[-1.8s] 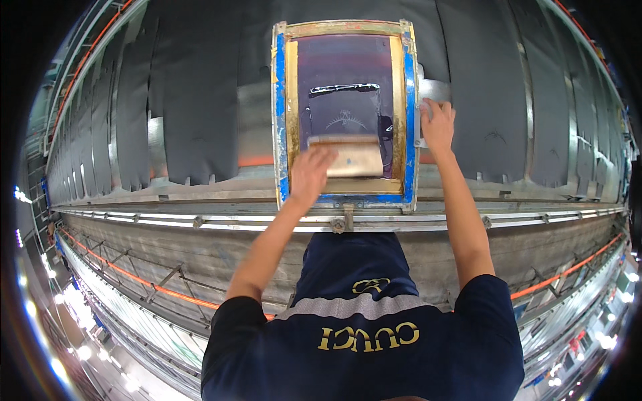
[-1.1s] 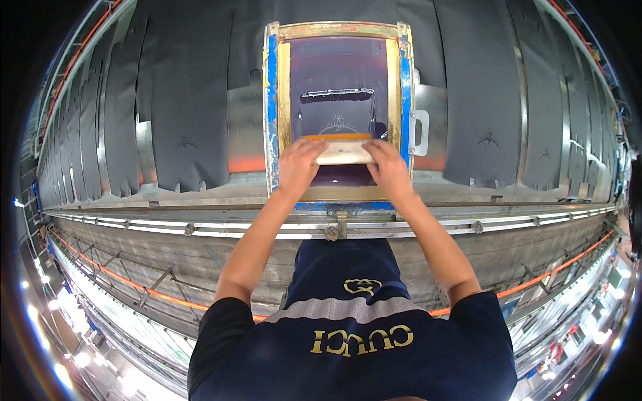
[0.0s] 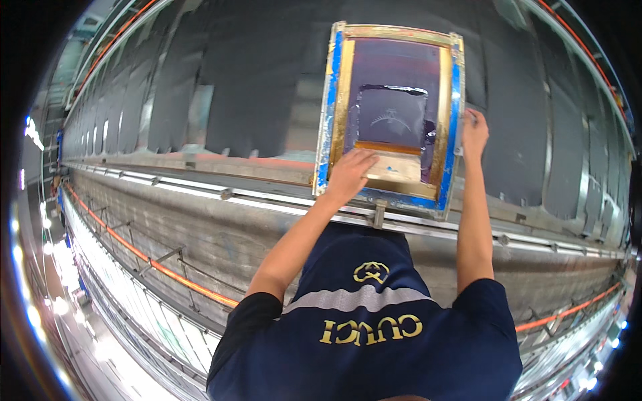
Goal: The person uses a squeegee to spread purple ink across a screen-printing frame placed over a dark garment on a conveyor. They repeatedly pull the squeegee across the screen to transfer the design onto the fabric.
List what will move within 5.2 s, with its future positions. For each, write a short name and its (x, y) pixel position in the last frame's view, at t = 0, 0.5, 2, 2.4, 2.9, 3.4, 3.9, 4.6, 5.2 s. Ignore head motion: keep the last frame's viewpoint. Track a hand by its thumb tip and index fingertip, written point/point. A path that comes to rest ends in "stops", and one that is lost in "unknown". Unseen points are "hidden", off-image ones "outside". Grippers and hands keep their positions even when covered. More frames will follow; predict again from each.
wooden squeegee with orange blade: (387, 163) (257, 149) (258, 88) (250, 145) (241, 150) (173, 148) (170, 145) (169, 138) (173, 143)
screen-printing frame with blue edges: (391, 115) (260, 102) (250, 105) (250, 105) (248, 106) (176, 113) stops
left hand: (359, 178)/(372, 159) (243, 163)/(248, 145) (241, 100)/(249, 89) (235, 151)/(243, 140) (225, 163)/(229, 146) (166, 157)/(168, 145) (162, 150)/(166, 143) (163, 140)/(166, 133) (165, 145)/(169, 138)
right hand: (465, 111)/(466, 111) (333, 95)/(336, 95) (276, 95)/(272, 85) (274, 148)/(276, 132) (315, 83)/(320, 81) (210, 98)/(214, 97) (202, 104)/(208, 100) (179, 141)/(175, 131) (180, 148)/(180, 137)

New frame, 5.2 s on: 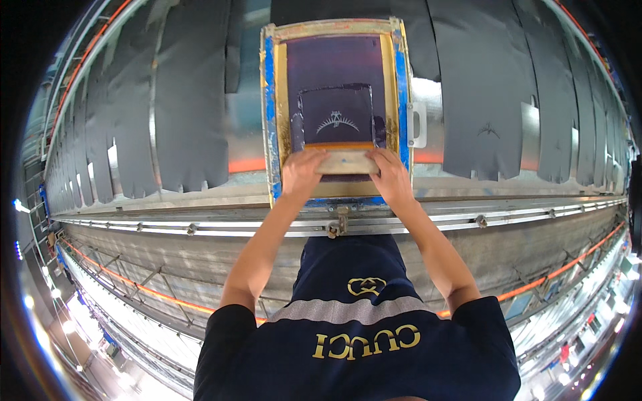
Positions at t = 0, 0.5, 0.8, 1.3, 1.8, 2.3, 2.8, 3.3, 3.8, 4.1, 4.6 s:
wooden squeegee with orange blade: (343, 159) (342, 168) (268, 172) (202, 186) (193, 139) (200, 168) (204, 160) (204, 177) (149, 189) (147, 194) (137, 154)
screen-printing frame with blue edges: (336, 108) (337, 111) (262, 115) (203, 131) (198, 133) (198, 133) (198, 133) (203, 133) (148, 150) (145, 153) (142, 155)
left hand: (315, 164)/(326, 152) (316, 183)/(324, 166) (249, 189)/(251, 171) (193, 200)/(192, 184) (183, 149)/(187, 136) (190, 172)/(193, 162) (192, 167)/(197, 156) (194, 189)/(195, 176) (148, 198)/(144, 187) (142, 203)/(141, 193) (135, 159)/(135, 153)
right hand: (370, 168)/(370, 151) (420, 87)/(422, 86) (345, 86)/(348, 83) (259, 107)/(264, 103) (208, 134)/(207, 120) (220, 172)/(212, 160) (225, 165)/(218, 153) (262, 101)/(269, 97) (183, 124)/(188, 121) (172, 132)/(178, 128) (140, 157)/(141, 143)

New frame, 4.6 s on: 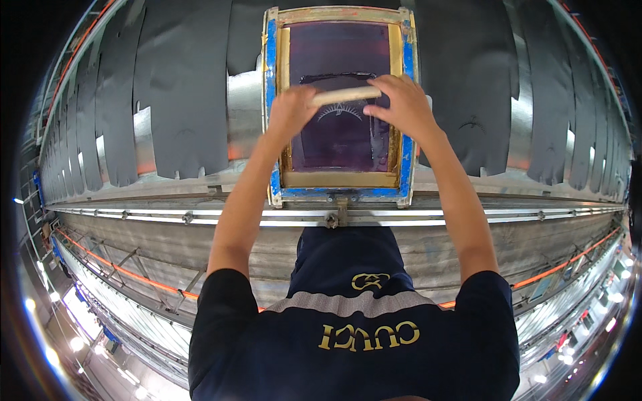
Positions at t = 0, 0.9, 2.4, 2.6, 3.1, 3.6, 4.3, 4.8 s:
wooden squeegee with orange blade: (343, 96) (343, 116) (198, 178) (200, 171) (195, 131) (193, 106) (199, 165) (142, 177)
screen-printing frame with blue edges: (339, 102) (339, 102) (197, 120) (199, 119) (199, 119) (199, 119) (201, 118) (138, 136)
left hand: (316, 104)/(322, 94) (316, 115)/(323, 109) (187, 191)/(187, 175) (187, 182)/(189, 168) (182, 138)/(185, 128) (179, 114)/(182, 106) (189, 176)/(190, 163) (139, 189)/(135, 177)
right hand: (371, 104)/(375, 83) (371, 127)/(369, 112) (256, 94)/(262, 91) (254, 95)/(262, 89) (215, 135)/(208, 121) (212, 109)/(207, 98) (265, 85)/(274, 81) (171, 110)/(176, 106)

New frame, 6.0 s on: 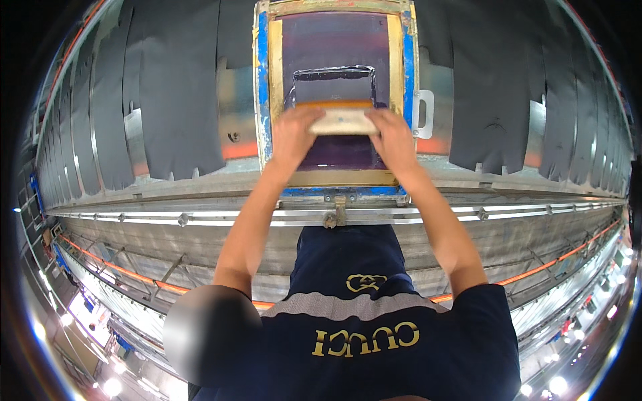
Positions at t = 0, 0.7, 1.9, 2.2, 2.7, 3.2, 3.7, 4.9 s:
wooden squeegee with orange blade: (340, 119) (340, 138) (190, 168) (192, 187) (180, 116) (176, 103) (188, 160) (125, 187)
screen-printing frame with blue edges: (335, 94) (335, 94) (184, 119) (186, 121) (181, 121) (181, 121) (181, 121) (129, 141)
left hand: (309, 127)/(321, 112) (310, 143)/(323, 130) (178, 184)/(179, 168) (182, 196)/(181, 183) (166, 130)/(168, 117) (165, 116)/(168, 105) (176, 169)/(177, 157) (121, 199)/(119, 188)
right hand: (373, 132)/(369, 112) (377, 150)/(372, 132) (245, 90)/(249, 86) (244, 94)/(251, 90) (202, 118)/(194, 105) (196, 105)/(189, 95) (216, 144)/(219, 126) (140, 128)/(144, 123)

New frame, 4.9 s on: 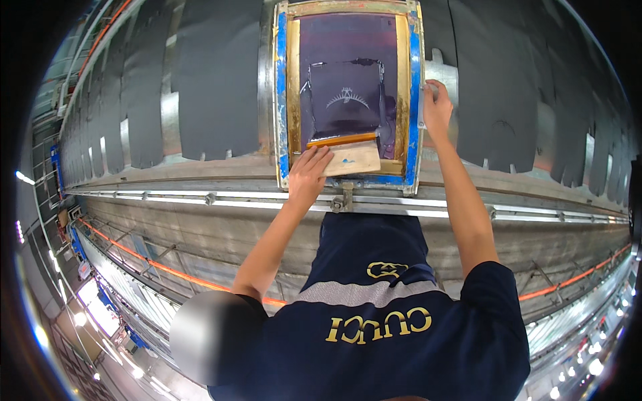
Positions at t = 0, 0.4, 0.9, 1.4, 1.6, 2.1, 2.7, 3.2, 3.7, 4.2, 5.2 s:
wooden squeegee with orange blade: (345, 155) (351, 102) (351, 132) (351, 119) (352, 138) (344, 145) (225, 155) (223, 114) (222, 140) (229, 126) (169, 158)
screen-printing frame with blue edges: (348, 92) (349, 92) (349, 92) (349, 92) (349, 92) (343, 89) (228, 103) (221, 105) (221, 105) (221, 105) (161, 122)
left hand: (318, 172)/(330, 153) (321, 113)/(334, 101) (321, 133)/(336, 121) (323, 121)/(337, 111) (327, 144)/(338, 133) (315, 161)/(324, 142) (211, 170)/(215, 154) (206, 122)/(213, 114) (209, 142)/(213, 132) (214, 130)/(220, 121) (163, 172)/(162, 160)
right hand: (427, 86)/(427, 82) (388, 92)/(394, 71) (380, 143)/(375, 124) (381, 130)/(379, 113) (388, 142)/(390, 125) (424, 69)/(423, 68) (286, 82)/(288, 79) (247, 92)/(253, 77) (246, 145)/(237, 129) (247, 131)/(243, 118) (195, 94)/(201, 90)

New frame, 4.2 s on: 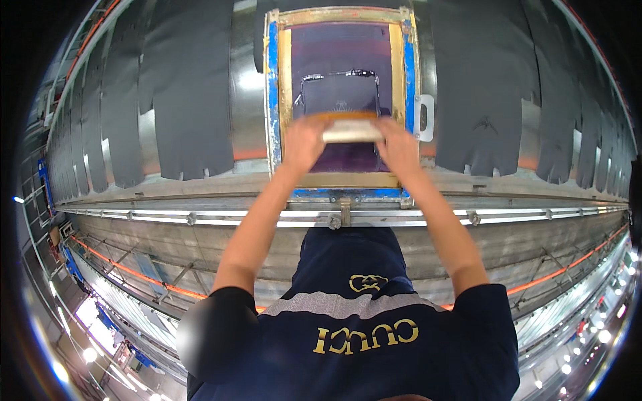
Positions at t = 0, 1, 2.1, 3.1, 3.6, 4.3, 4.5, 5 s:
wooden squeegee with orange blade: (348, 128) (240, 165) (197, 116) (202, 166) (189, 172) (139, 189) (140, 191) (132, 142)
screen-printing frame with blue edges: (341, 102) (228, 113) (190, 126) (190, 126) (182, 126) (133, 147) stops
left hand: (319, 131)/(329, 120) (224, 184)/(226, 167) (182, 127)/(186, 113) (189, 176)/(193, 163) (180, 187)/(177, 172) (135, 200)/(133, 189) (135, 197)/(134, 187) (127, 150)/(127, 139)
right hand: (377, 139)/(374, 122) (303, 80)/(308, 75) (217, 119)/(211, 105) (232, 150)/(234, 133) (236, 85)/(243, 80) (158, 126)/(162, 122) (159, 127)/(165, 122) (140, 147)/(137, 136)

